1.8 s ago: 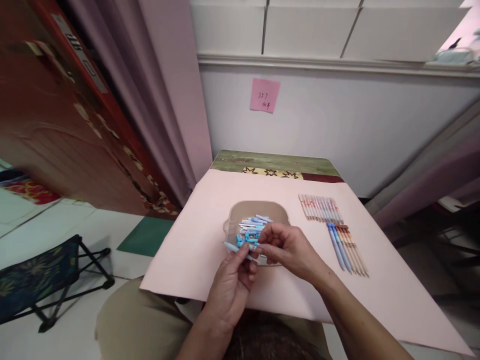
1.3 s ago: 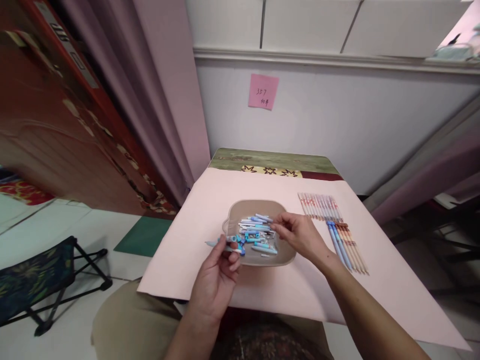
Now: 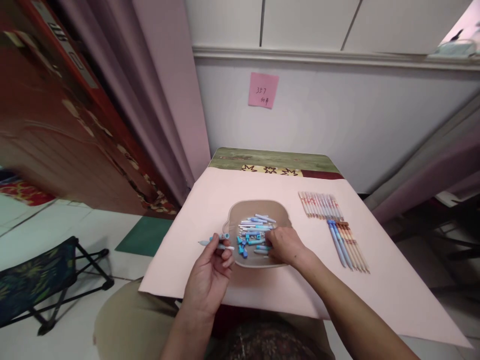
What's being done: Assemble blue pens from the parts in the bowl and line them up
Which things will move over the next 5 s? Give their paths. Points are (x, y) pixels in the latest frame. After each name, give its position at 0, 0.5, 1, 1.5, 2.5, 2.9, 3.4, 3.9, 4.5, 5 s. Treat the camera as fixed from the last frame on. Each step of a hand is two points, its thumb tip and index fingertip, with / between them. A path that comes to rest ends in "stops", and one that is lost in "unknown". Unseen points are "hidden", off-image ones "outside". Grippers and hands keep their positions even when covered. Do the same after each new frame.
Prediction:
light blue pen: (215, 245) (231, 248) (238, 251) (234, 242) (245, 246) (247, 246) (247, 248) (244, 246) (250, 249) (251, 249)
blue upper pen barrel: hidden (258, 239) (255, 245) (260, 239) (267, 249) (267, 250) (265, 252) (261, 250) (268, 253) (269, 255)
left hand: (219, 238)/(222, 239) (240, 243)/(241, 244) (248, 243)/(248, 248) (234, 242)/(236, 237) (244, 243)/(242, 241) (244, 244)/(243, 242) (245, 245)/(245, 244) (243, 245)/(240, 241) (249, 248)/(248, 243) (251, 248)/(250, 245)
right hand: (274, 249)/(270, 246) (269, 240)/(265, 238) (255, 251)/(250, 243) (270, 245)/(268, 240) (262, 252)/(264, 247) (263, 253)/(264, 249) (262, 254)/(262, 251) (260, 255)/(261, 249) (261, 255)/(260, 254) (260, 253)/(261, 261)

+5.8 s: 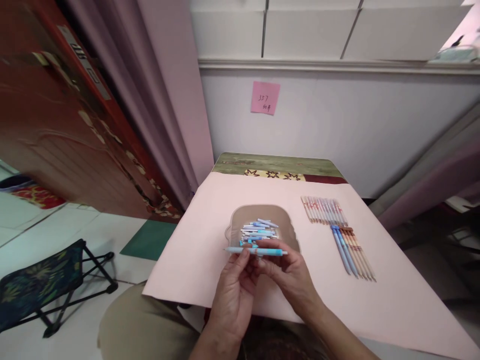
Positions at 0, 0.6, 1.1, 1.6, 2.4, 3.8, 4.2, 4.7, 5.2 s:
light blue pen: (256, 251) (261, 254) (254, 256) (257, 259) (207, 254) (226, 259) (222, 257) (219, 256) (214, 259)
left hand: (249, 250)/(248, 246) (258, 257)/(258, 254) (258, 257)/(258, 254) (255, 255)/(249, 242) (212, 240)/(216, 233) (226, 242)/(235, 243) (231, 244)/(227, 237) (228, 245)/(226, 239) (229, 258)/(222, 250)
right hand: (261, 262)/(260, 245) (261, 267)/(271, 261) (262, 270)/(265, 270) (264, 274)/(268, 275) (294, 232)/(290, 230) (285, 237)/(285, 238) (274, 246)/(273, 247) (263, 242)/(258, 245) (296, 231)/(298, 227)

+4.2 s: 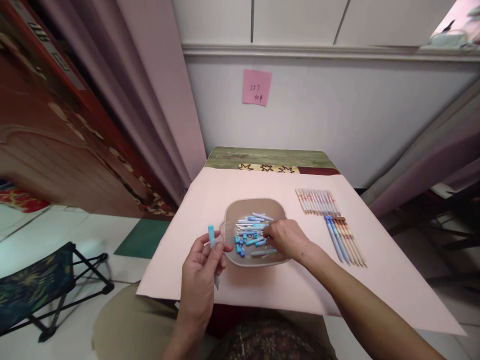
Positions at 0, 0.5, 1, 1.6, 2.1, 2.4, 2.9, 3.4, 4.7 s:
light blue pen: (214, 254) (210, 253) (206, 257) (221, 228) (215, 227) (219, 226) (232, 231) (219, 230) (242, 237)
small blue pen top: hidden hidden hidden hidden hidden hidden hidden (283, 201) (256, 204)
beige plastic bowl of pen parts: (257, 232) (257, 232) (257, 231) (257, 214) stops
left hand: (222, 241)/(219, 233) (219, 242)/(218, 236) (221, 255)/(215, 247) (233, 227)/(227, 222) (217, 215)/(219, 219) (222, 214)/(224, 219) (235, 217)/(237, 212) (223, 213)/(229, 218) (248, 228)/(249, 224)
right hand: (268, 240)/(266, 241) (257, 237)/(252, 239) (289, 224)/(291, 220) (285, 218)/(284, 218) (273, 212)/(270, 215) (267, 213)/(265, 216) (264, 214)/(262, 216) (283, 202)/(283, 205) (259, 200)/(258, 201)

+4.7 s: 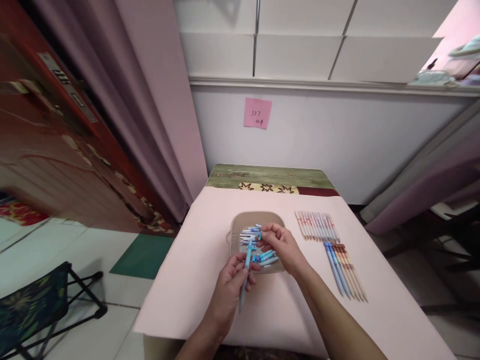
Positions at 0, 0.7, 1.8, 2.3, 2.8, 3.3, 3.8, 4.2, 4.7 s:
light blue pen: (245, 274) (249, 274) (256, 275) (246, 293) (321, 260) (331, 262) stops
small blue pen top: (259, 237) (258, 240) (246, 251) (242, 267) (320, 234) hidden hidden hidden hidden
left hand: (251, 266)/(251, 259) (256, 267)/(255, 262) (258, 279)/(256, 265) (252, 296)/(250, 281) (215, 275)/(205, 262) (214, 278)/(205, 265) (214, 277)/(207, 266) stops
right hand: (262, 234)/(260, 232) (262, 237)/(257, 234) (259, 293)/(261, 292) (255, 309)/(254, 308) (319, 279)/(320, 277) (335, 279)/(335, 278) (335, 273)/(336, 275) (319, 266)/(319, 269) (292, 250)/(291, 251)

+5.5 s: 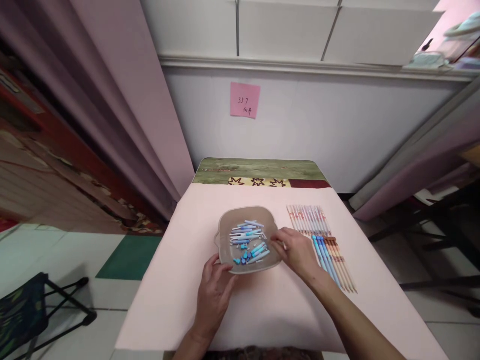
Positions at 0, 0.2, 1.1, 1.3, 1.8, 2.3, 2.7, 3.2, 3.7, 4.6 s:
beige plastic bowl of pen parts: (250, 240) (248, 241) (242, 249) stops
light blue lower pen barrel: (260, 256) (256, 260) (246, 238) (226, 247) (206, 255) (215, 252) (221, 247) (223, 249) (226, 263) (223, 272)
white pen refill: hidden hidden hidden hidden hidden hidden (254, 240) (259, 255) (265, 260) (219, 256)
left hand: (232, 276)/(233, 268) (233, 278)/(233, 270) (244, 243)/(245, 237) (220, 243)/(224, 245) (204, 255)/(207, 253) (215, 252)/(216, 250) (220, 245)/(225, 245) (223, 247)/(226, 247) (236, 264)/(233, 262) (228, 275)/(234, 276)
right hand: (273, 241)/(272, 241) (266, 255)/(263, 255) (251, 249)/(253, 245) (266, 236)/(264, 240) (262, 232)/(261, 234) (257, 233)/(257, 235) (269, 243)/(267, 244) (272, 260)/(266, 258) (269, 260)/(271, 261) (273, 246)/(271, 246)

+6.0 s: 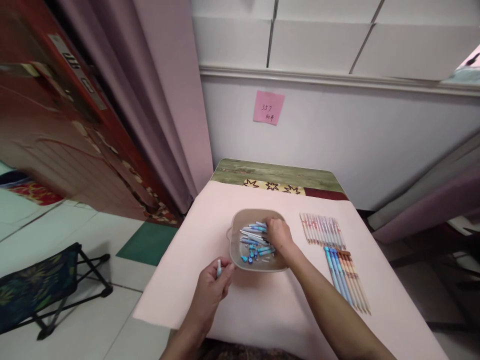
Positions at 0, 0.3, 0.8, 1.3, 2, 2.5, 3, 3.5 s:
light blue lower pen barrel: (219, 271) (227, 269) (228, 259) (233, 255) (247, 284) (227, 273) (223, 266) (229, 265)
white pen refill: (220, 262) (226, 259) (226, 247) (231, 246) (253, 282) (230, 267) (222, 253) (227, 251)
pale lavender-blue pen barrel: hidden (265, 230) (257, 229) (249, 258) hidden hidden hidden hidden
left hand: (236, 263)/(232, 270) (245, 269)/(240, 265) (246, 260)/(244, 255) (253, 252)/(253, 256) (246, 287)/(255, 280) (244, 269)/(244, 268) (243, 269)/(240, 262) (245, 270)/(242, 259)
right hand: (270, 227)/(268, 228) (270, 228)/(268, 228) (259, 237)/(258, 239) (253, 264)/(252, 267) (273, 237)/(271, 239) (268, 234)/(267, 234) (264, 234)/(263, 235) (258, 232)/(256, 233)

